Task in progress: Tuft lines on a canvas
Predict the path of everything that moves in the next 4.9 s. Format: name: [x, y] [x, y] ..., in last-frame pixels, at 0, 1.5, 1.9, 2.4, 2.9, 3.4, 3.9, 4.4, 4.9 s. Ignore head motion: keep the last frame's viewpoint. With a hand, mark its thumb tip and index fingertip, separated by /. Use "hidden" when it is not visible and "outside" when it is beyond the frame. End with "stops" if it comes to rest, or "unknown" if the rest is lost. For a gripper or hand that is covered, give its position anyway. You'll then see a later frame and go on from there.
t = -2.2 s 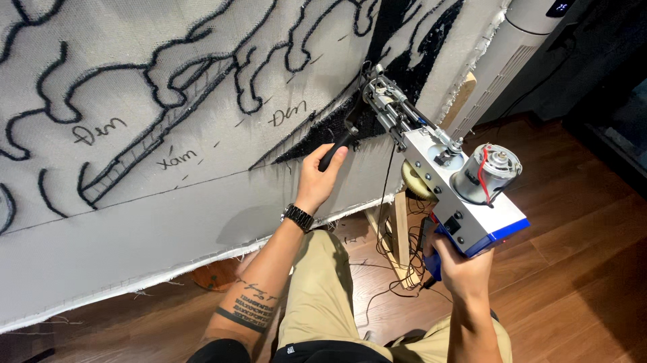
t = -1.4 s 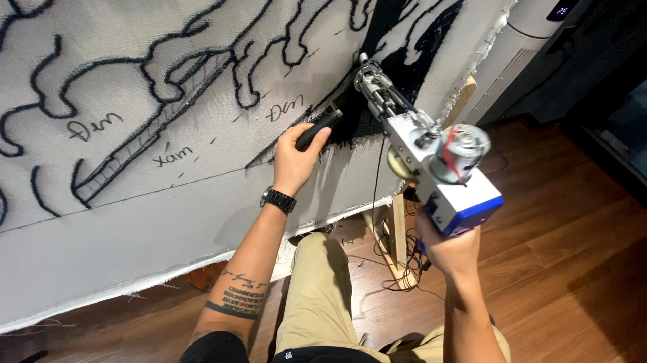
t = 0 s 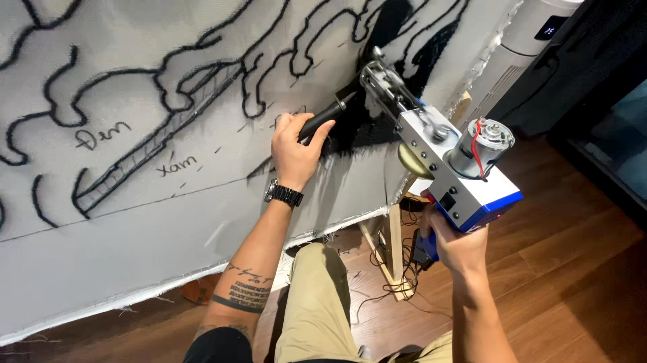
silver and blue tufting gun: [445, 161] [475, 128] [482, 122] [494, 110] [513, 153] [546, 167] [567, 201] [575, 226] [571, 241]
black yarn strand: [385, 192] [385, 192] [385, 192] [385, 192] [385, 192] [463, 166] [496, 194] [509, 213] [514, 238]
left hand: [331, 120]/[317, 118] [339, 92]/[324, 91] [340, 83]/[326, 82] [344, 75]/[327, 75] [359, 124]/[346, 117] [459, 169]/[476, 167] [486, 210]/[501, 222] [500, 231]/[513, 238] [501, 250]/[518, 257]
right hand: [431, 212]/[419, 209] [450, 186]/[442, 191] [452, 180]/[445, 187] [456, 171]/[449, 173] [486, 217]/[487, 200] [514, 237]/[502, 201] [532, 269]/[520, 248] [539, 296]/[523, 300] [538, 304]/[522, 313]

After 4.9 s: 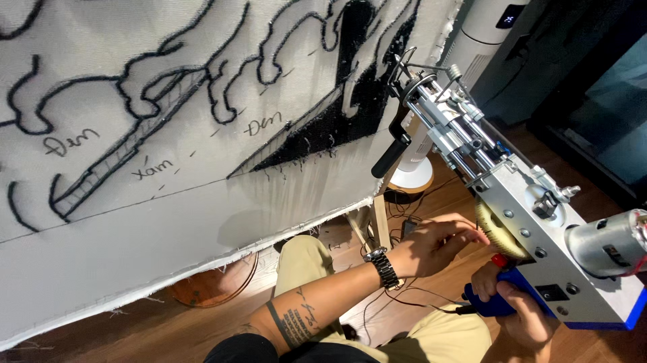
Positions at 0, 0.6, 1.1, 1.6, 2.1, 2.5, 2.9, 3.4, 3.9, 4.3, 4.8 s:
silver and blue tufting gun: [531, 222] [522, 214] [512, 214] [504, 212] [472, 202] [441, 196] [432, 191] [430, 187] [418, 174] [404, 166] [406, 166]
black yarn strand: [477, 222] [470, 232] [471, 236] [466, 232] [416, 206] [358, 175] [358, 175] [358, 175] [358, 175] [358, 175] hidden
left hand: [469, 234]/[486, 240] [466, 244]/[479, 256] [466, 248]/[474, 255] [464, 246]/[459, 262] [370, 179]/[364, 158] [340, 161]/[327, 180] [334, 156]/[321, 176] [332, 153]/[319, 172] [321, 139]/[308, 156] [315, 128]/[302, 133] [313, 126]/[298, 133]
right hand: [503, 282]/[491, 292] [497, 278]/[485, 288] [492, 276]/[483, 288] [486, 270]/[481, 285] [461, 265]/[457, 274] [432, 248]/[427, 236] [425, 246]/[418, 222] [424, 240]/[417, 220] [406, 229]/[407, 239] [394, 218]/[392, 232] [393, 219]/[386, 225]

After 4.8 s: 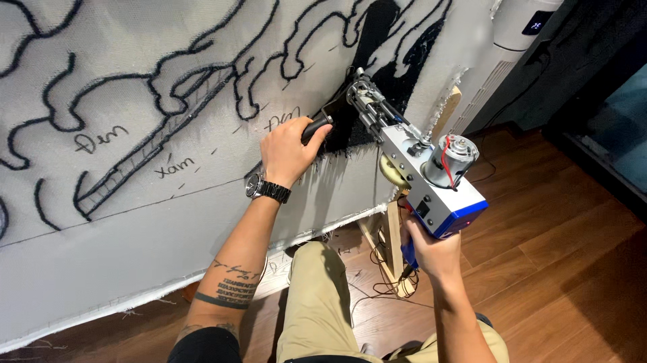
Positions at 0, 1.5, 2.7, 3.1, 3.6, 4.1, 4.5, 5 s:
silver and blue tufting gun: [423, 166] [432, 151] [445, 131] [453, 124] [462, 118] [469, 112] [466, 109] [475, 130]
left hand: [329, 125]/[314, 132] [330, 107]/[313, 114] [334, 89]/[315, 94] [340, 84]/[319, 87] [340, 72]/[320, 78] [344, 68]/[322, 73] [345, 66]/[324, 74] [355, 103]/[339, 98]
right hand: [409, 220]/[401, 226] [420, 207]/[411, 194] [430, 194]/[420, 180] [435, 187]/[427, 173] [442, 176]/[432, 169] [444, 171]/[435, 178] [444, 177]/[436, 171] [453, 194]/[446, 185]

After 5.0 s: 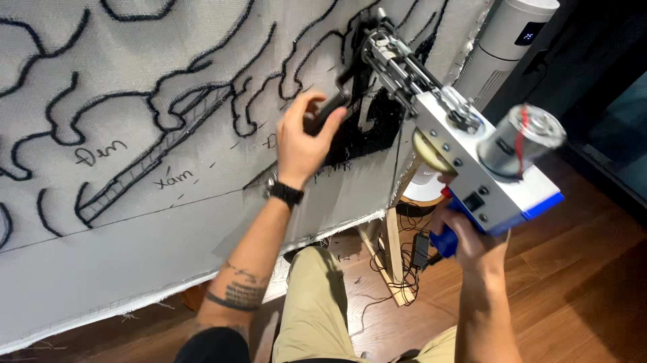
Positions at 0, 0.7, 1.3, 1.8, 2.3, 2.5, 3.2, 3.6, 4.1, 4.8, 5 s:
silver and blue tufting gun: [465, 146] [515, 181] [519, 181] [546, 205] [522, 198] [524, 197] [518, 196] [520, 198] [464, 206] [444, 214] [442, 212]
black yarn strand: hidden [435, 188] [460, 207] [488, 230] [461, 224] [460, 222] [458, 225] [453, 226] [381, 200] stops
left hand: [349, 117]/[333, 112] [431, 195]/[447, 198] [450, 218]/[457, 225] [482, 253]/[493, 254] [461, 253]/[475, 252] [460, 250]/[475, 251] [458, 259]/[467, 262] [457, 258]/[471, 254] [379, 179]/[373, 161] [351, 168]/[336, 185] [350, 167]/[334, 183]
right hand: [443, 209]/[436, 199] [491, 254]/[479, 218] [491, 255]/[480, 220] [516, 278]/[501, 252] [499, 276]/[482, 244] [500, 276]/[482, 251] [496, 274]/[479, 266] [496, 275]/[480, 247] [457, 271]/[447, 243] [431, 266]/[428, 244] [429, 264]/[425, 243]

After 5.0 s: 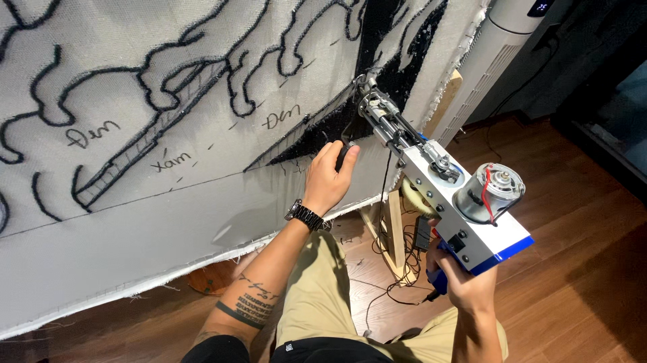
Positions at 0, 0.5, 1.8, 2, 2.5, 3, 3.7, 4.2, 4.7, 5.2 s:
silver and blue tufting gun: [450, 194] [442, 185] [421, 159] [423, 154] [429, 146] [439, 134] [454, 122] [466, 107] [478, 99] [491, 139]
left hand: [353, 149]/[338, 165] [347, 139]/[330, 157] [330, 113]/[317, 110] [331, 110]/[318, 105] [333, 105]/[317, 98] [337, 95]/[322, 87] [343, 79]/[325, 71] [345, 70]/[327, 64] [350, 56]/[331, 48] [364, 101]/[347, 93]
right hand: [435, 247]/[432, 226] [426, 241]/[426, 223] [400, 208]/[397, 228] [404, 203]/[401, 227] [414, 199]/[405, 210] [423, 192]/[414, 200] [433, 179]/[426, 196] [442, 174]/[434, 190] [448, 165]/[438, 172] [450, 204]/[445, 229]

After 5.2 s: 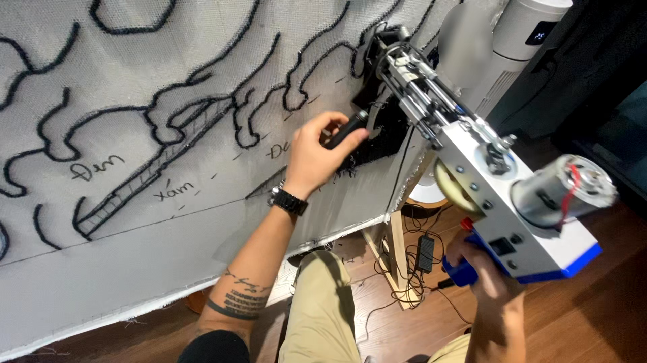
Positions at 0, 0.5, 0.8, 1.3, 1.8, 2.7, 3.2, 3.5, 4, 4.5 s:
silver and blue tufting gun: [493, 176] [515, 189] [538, 212] [565, 239] [550, 228] [496, 188] [483, 168] [474, 158] [458, 151] [465, 146]
black yarn strand: [404, 166] [443, 184] [467, 211] [498, 241] [477, 236] [391, 212] stops
left hand: [365, 134]/[349, 124] [440, 197]/[453, 201] [460, 226]/[477, 232] [481, 258]/[500, 257] [477, 256]/[490, 240] [368, 164]/[372, 153] [360, 156]/[358, 140] [350, 148]/[342, 133] [338, 137]/[333, 127] [332, 129]/[324, 122]
right hand: [453, 241]/[448, 267] [491, 258]/[481, 228] [508, 287]/[497, 289] [530, 314]/[517, 318] [515, 303]/[505, 303] [477, 256]/[469, 227] [465, 237]/[471, 219] [462, 226]/[453, 207] [447, 215]/[447, 227] [435, 213]/[434, 204]

